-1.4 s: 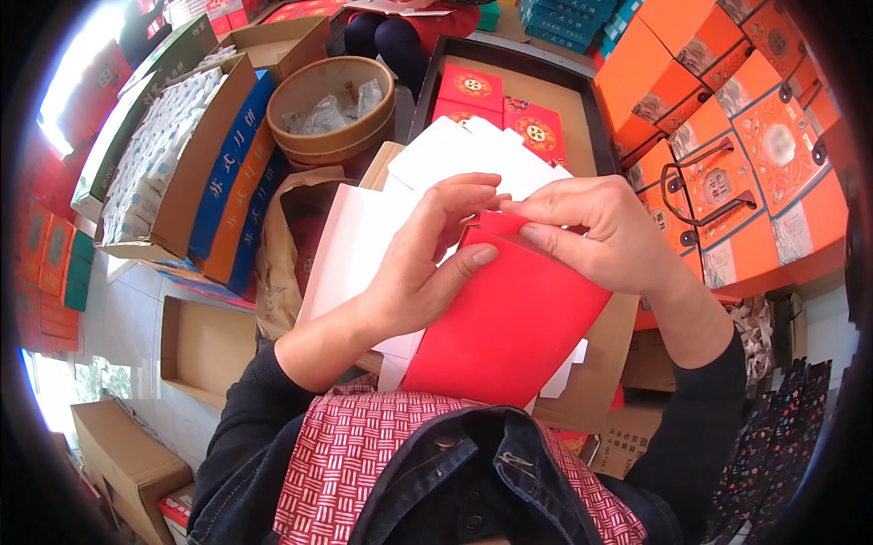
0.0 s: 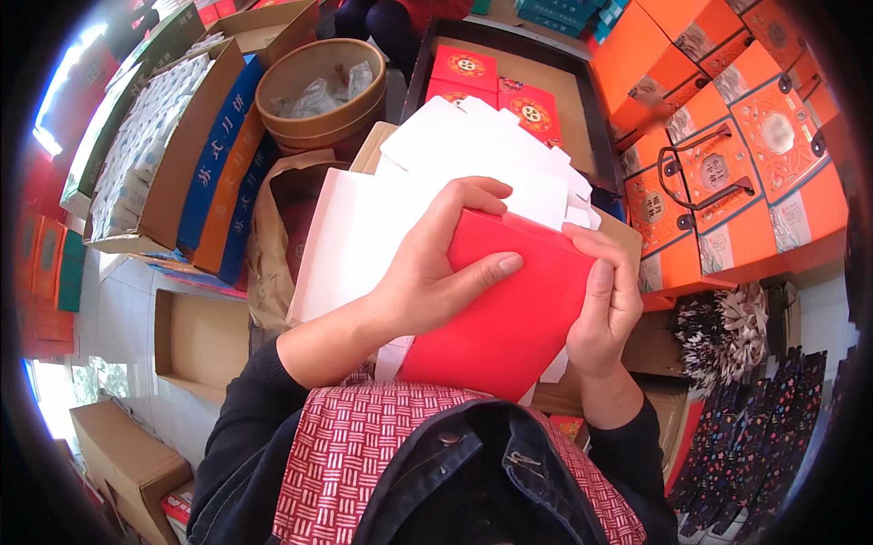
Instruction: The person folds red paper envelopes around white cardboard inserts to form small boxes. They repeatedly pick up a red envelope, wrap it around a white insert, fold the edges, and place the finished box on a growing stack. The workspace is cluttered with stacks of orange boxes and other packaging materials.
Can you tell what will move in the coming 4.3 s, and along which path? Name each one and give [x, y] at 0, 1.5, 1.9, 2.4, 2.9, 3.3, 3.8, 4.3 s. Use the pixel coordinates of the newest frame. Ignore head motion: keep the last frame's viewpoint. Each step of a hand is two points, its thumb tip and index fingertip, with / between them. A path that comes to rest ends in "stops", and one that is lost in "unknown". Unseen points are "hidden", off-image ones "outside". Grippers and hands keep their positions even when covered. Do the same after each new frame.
red gift box with gold emblem: [496, 307] [613, 144] [560, 222] [548, 335] [575, 331] [614, 301] [624, 296] [620, 302]
left hand: [516, 260]/[502, 215] [456, 159]/[471, 154] [496, 249]/[457, 139] [502, 357]/[501, 300] [493, 396]/[547, 283] [558, 388]/[624, 281] [520, 339]/[593, 235] [531, 335]/[599, 245]
right hand: [599, 260]/[579, 244] [556, 238]/[556, 194] [559, 264]/[613, 202] [582, 355]/[611, 316] [673, 277]/[662, 226] [688, 335]/[673, 262] [677, 309]/[679, 254] [675, 298]/[680, 250]

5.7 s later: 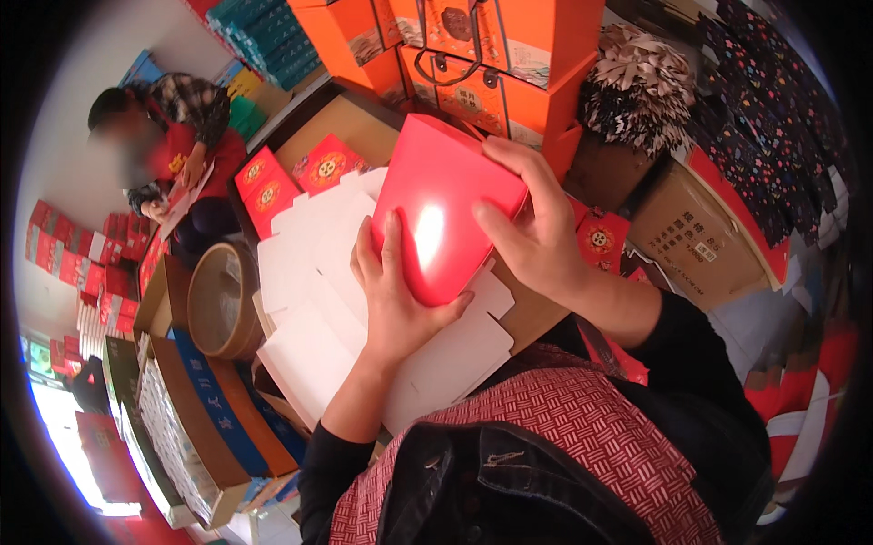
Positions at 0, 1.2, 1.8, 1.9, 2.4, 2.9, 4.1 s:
red gift box with gold emblem: [443, 207] [314, 87] [307, 111] [312, 113] [332, 114] [313, 128] hidden
left hand: [463, 299]/[392, 215] [229, 236]/[260, 216] [311, 169]/[301, 164] [315, 171]/[306, 165] [323, 179]/[308, 172] [334, 183]/[311, 165] [318, 340]/[294, 292]
right hand: [484, 193]/[487, 142] [334, 150]/[321, 131] [318, 114]/[319, 109] [320, 111]/[321, 109] [337, 108]/[339, 111] [318, 124]/[322, 122] [463, 300]/[390, 265]

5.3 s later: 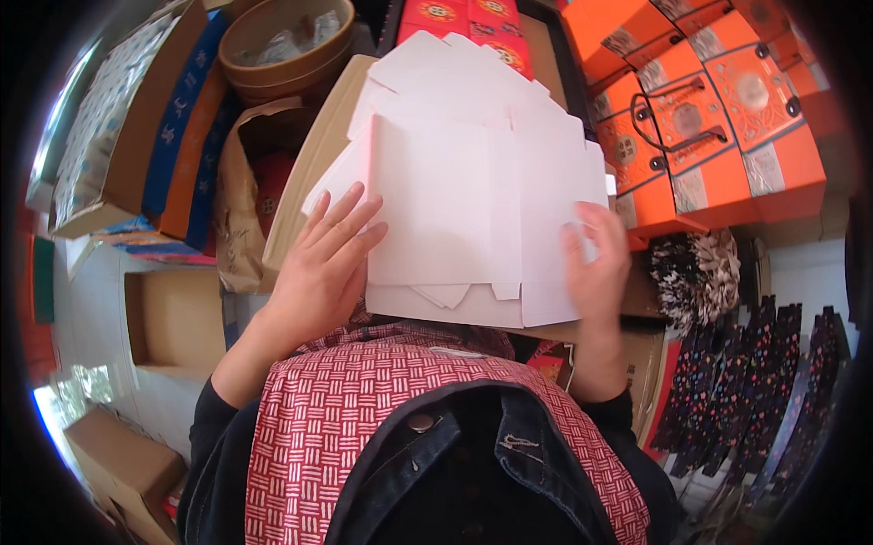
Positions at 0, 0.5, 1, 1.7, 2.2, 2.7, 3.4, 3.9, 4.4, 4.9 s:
red and white foldable box blank: [484, 204] [499, 209] [491, 208] [511, 212] [522, 206] [487, 224] [523, 199] [423, 222] [529, 197] [491, 216]
left hand: [351, 253]/[384, 225] [466, 283]/[498, 237] [470, 286]/[498, 237] [482, 243]/[512, 211] [490, 237]/[520, 204] [494, 246]/[518, 218] [446, 234]/[466, 196] [452, 235]/[467, 205] [457, 233]/[481, 196] [454, 229]/[462, 215]
right hand: [561, 239]/[573, 216] [606, 212]/[605, 214] [590, 204]/[596, 195] [620, 205]/[616, 205] [570, 148]/[571, 157] [464, 167]/[477, 178] [636, 137]/[612, 135] [357, 132]/[365, 144] [637, 147]/[621, 129] [498, 145]/[482, 133]

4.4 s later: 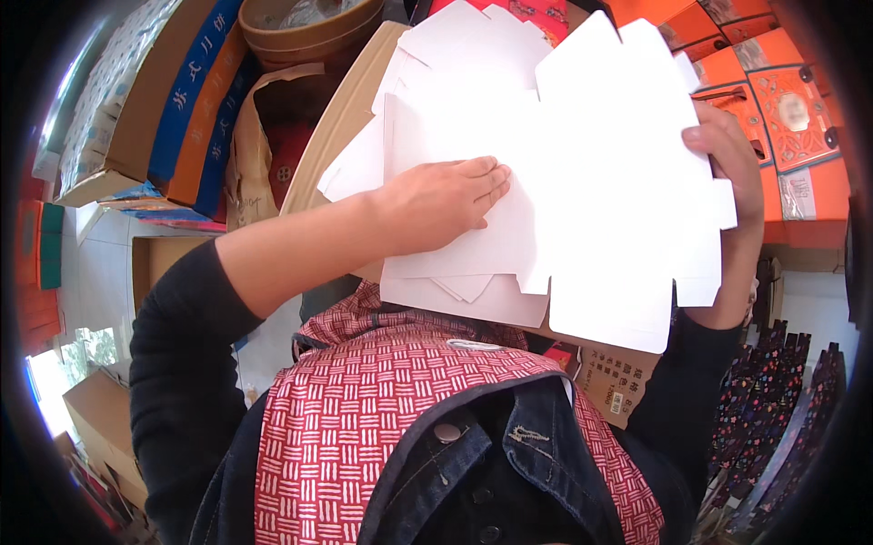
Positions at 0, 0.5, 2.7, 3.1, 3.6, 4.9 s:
red and white foldable box blank: [559, 184] [519, 200] [472, 177] [627, 200] [591, 284] [534, 267]
left hand: [480, 216]/[508, 179] [478, 212]/[486, 197] [420, 173]/[417, 158] [569, 87]/[596, 46] [492, 204]/[507, 167] [491, 232]/[480, 199]
right hand: [685, 146]/[669, 124] [538, 125]/[520, 110] [514, 172]/[504, 177] [761, 254]/[752, 238] [599, 195]/[560, 187] [559, 215]/[526, 167]

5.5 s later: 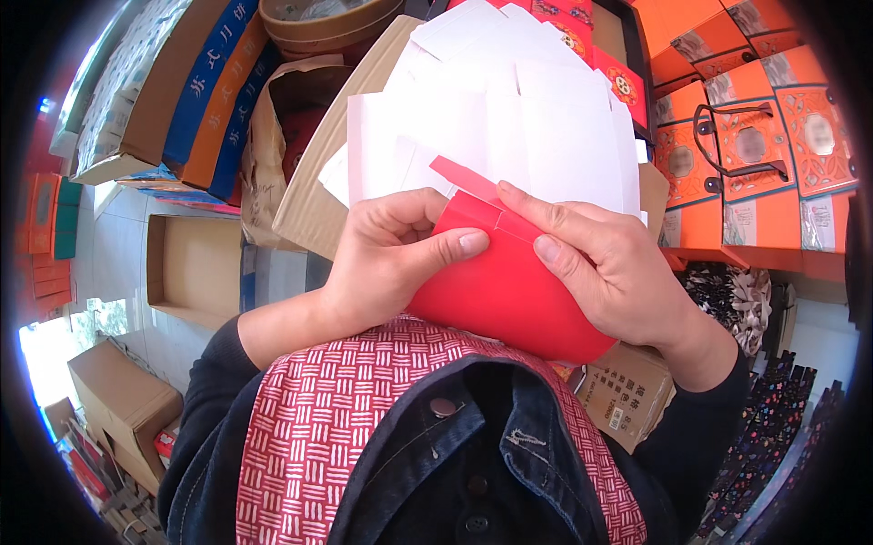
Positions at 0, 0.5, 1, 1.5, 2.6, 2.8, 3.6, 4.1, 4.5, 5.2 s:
red and white foldable box blank: [507, 279] [506, 274] [502, 272] [515, 170] [506, 137] [501, 138] [491, 133] [489, 139] [512, 143] [509, 215]
left hand: [479, 234]/[480, 233] [490, 208]/[498, 211] [491, 203]/[491, 212] [568, 46]/[534, 27] [520, 208]/[525, 179] [516, 206]/[519, 176] [513, 211]/[514, 176] [518, 216]/[522, 185] [526, 233]/[531, 198] [498, 184]/[469, 87]
right hand: [549, 244]/[513, 193] [560, 244]/[526, 204] [560, 248]/[517, 208] [620, 248]/[602, 195] [562, 188]/[560, 155] [566, 186]/[565, 156] [556, 205]/[568, 161] [556, 230]/[562, 174] [561, 192]/[555, 155] [556, 216]/[578, 165]

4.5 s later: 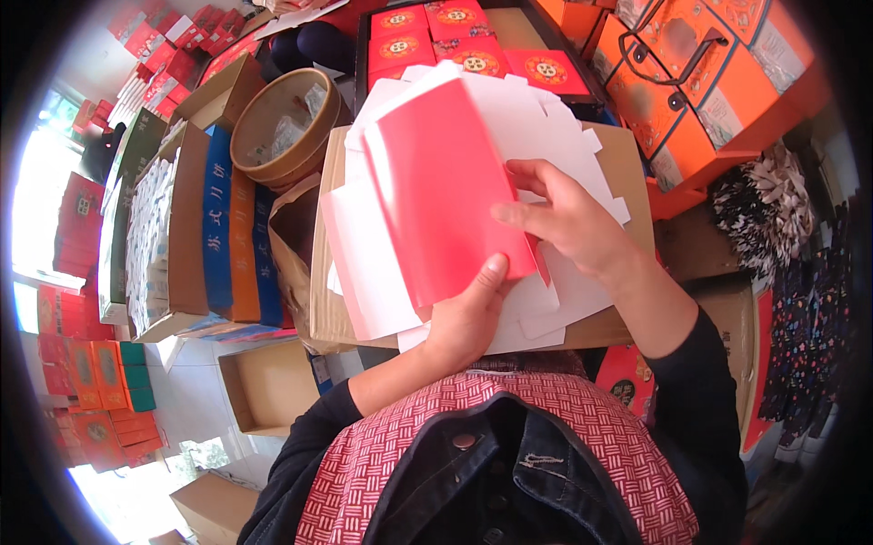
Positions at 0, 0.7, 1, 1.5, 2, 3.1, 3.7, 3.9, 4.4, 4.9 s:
red and white foldable box blank: [447, 191] [478, 249] [486, 258] [493, 270] [503, 270] [510, 270] [498, 275] stops
left hand: [497, 257]/[494, 224] [453, 229]/[394, 166] [430, 191]/[409, 152] [422, 175]/[435, 161] [435, 179]/[416, 153] [444, 177]/[445, 167] [467, 182]/[462, 171] [455, 178]/[453, 171] [457, 186]/[454, 169] [458, 191]/[457, 174]
right hand: [498, 209]/[493, 177] [514, 229]/[520, 173] [535, 173]/[518, 139] [549, 139]/[540, 139] [465, 158]/[455, 150] [545, 157]/[524, 155] [532, 137]/[496, 150] [581, 123]/[539, 134] [564, 139]/[564, 152] [557, 152]/[565, 157]

